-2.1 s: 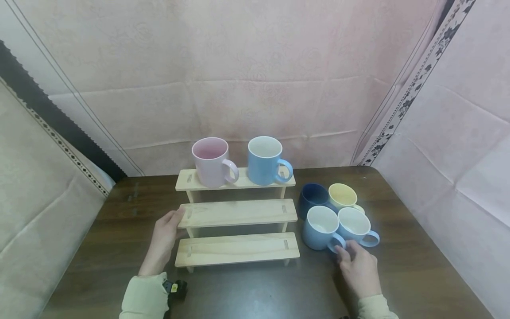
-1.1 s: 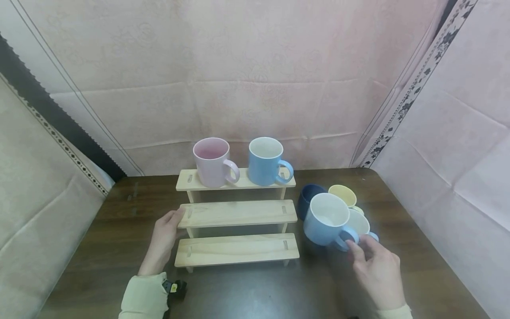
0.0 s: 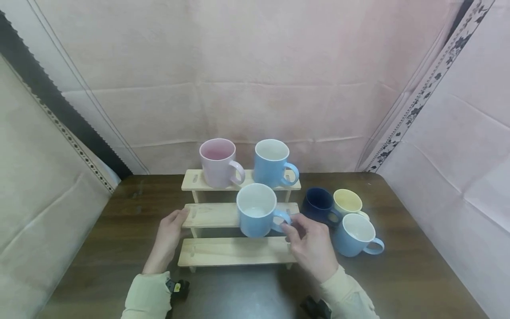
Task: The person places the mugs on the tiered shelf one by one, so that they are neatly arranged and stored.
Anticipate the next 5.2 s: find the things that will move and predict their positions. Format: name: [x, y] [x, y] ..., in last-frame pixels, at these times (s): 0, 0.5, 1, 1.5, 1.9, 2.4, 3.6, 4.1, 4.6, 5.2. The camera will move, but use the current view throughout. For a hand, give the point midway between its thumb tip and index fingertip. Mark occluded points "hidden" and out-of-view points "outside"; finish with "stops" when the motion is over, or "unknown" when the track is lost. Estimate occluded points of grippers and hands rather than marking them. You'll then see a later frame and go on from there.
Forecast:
light blue mug: [257, 210] [229, 202] [218, 203] stops
right hand: [280, 225] [251, 215] [240, 215] [238, 217] [237, 219] [236, 219] [386, 233] [383, 245] [379, 246] [374, 254]

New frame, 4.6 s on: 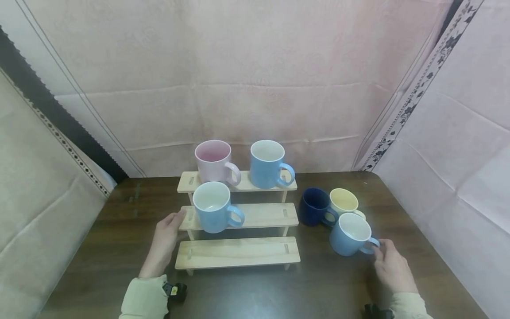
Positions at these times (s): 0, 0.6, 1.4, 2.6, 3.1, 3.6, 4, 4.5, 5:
light blue mug: [351, 234] [350, 235] [351, 234] [347, 228] [331, 220] [309, 213] [290, 210] [276, 207] [270, 204]
right hand: [376, 244] [371, 252] [372, 252] [371, 244] [355, 235] [333, 226] [314, 220] [299, 217] [293, 215]

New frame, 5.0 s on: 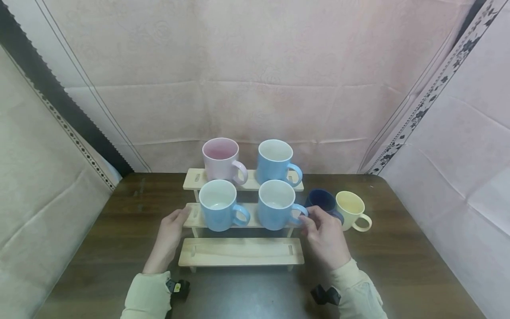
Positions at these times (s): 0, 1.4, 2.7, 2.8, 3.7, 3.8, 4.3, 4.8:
right hand: [299, 217] [295, 217] [335, 213] [335, 213] [333, 220] [334, 224] [334, 227] [332, 223]

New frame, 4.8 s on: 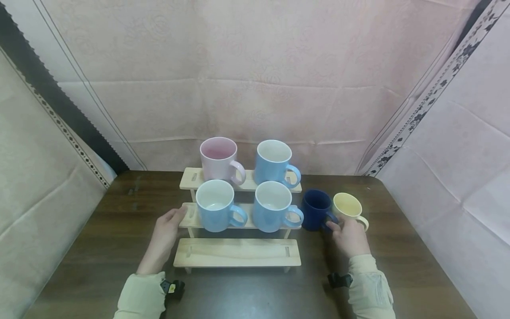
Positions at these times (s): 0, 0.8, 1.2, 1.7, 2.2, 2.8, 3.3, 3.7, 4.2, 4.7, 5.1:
navy blue mug: [316, 210] [326, 203] [336, 210] [346, 229] [337, 239] [311, 247] [270, 256] [238, 257] [221, 255] [213, 252] [211, 251]
right hand: [329, 224] [343, 218] [355, 226] [366, 250] [361, 262] [338, 270] [296, 272] [264, 269] [246, 266] [236, 265] [234, 263]

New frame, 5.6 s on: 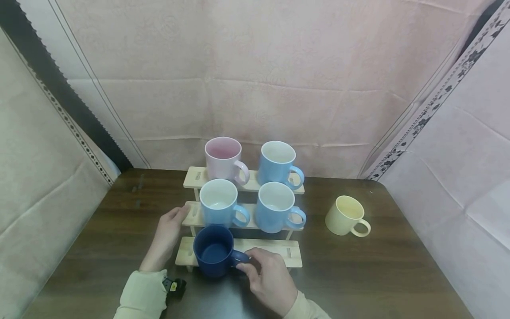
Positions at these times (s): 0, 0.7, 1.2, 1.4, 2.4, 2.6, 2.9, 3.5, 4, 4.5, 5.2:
right hand: [236, 263] [240, 262] [270, 264] [285, 259] [363, 213] [361, 214] [360, 216] [360, 220] [361, 223] [364, 228] [361, 233]

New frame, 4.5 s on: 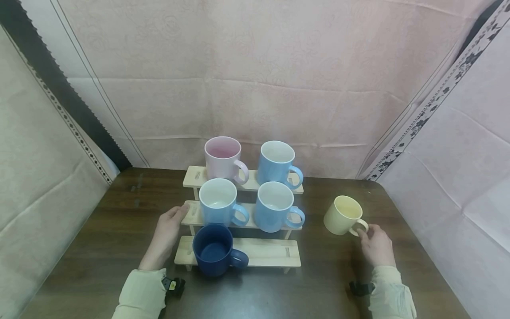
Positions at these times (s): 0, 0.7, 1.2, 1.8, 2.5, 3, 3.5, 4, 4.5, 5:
pale yellow mug: [343, 215] [343, 216] [344, 218] [344, 219] [347, 223] [349, 230] [348, 236] [339, 240] [322, 245] [295, 249]
right hand: [362, 228] [359, 233] [358, 236] [359, 237] [364, 242] [368, 250] [368, 256] [362, 261] [346, 264] [318, 263]

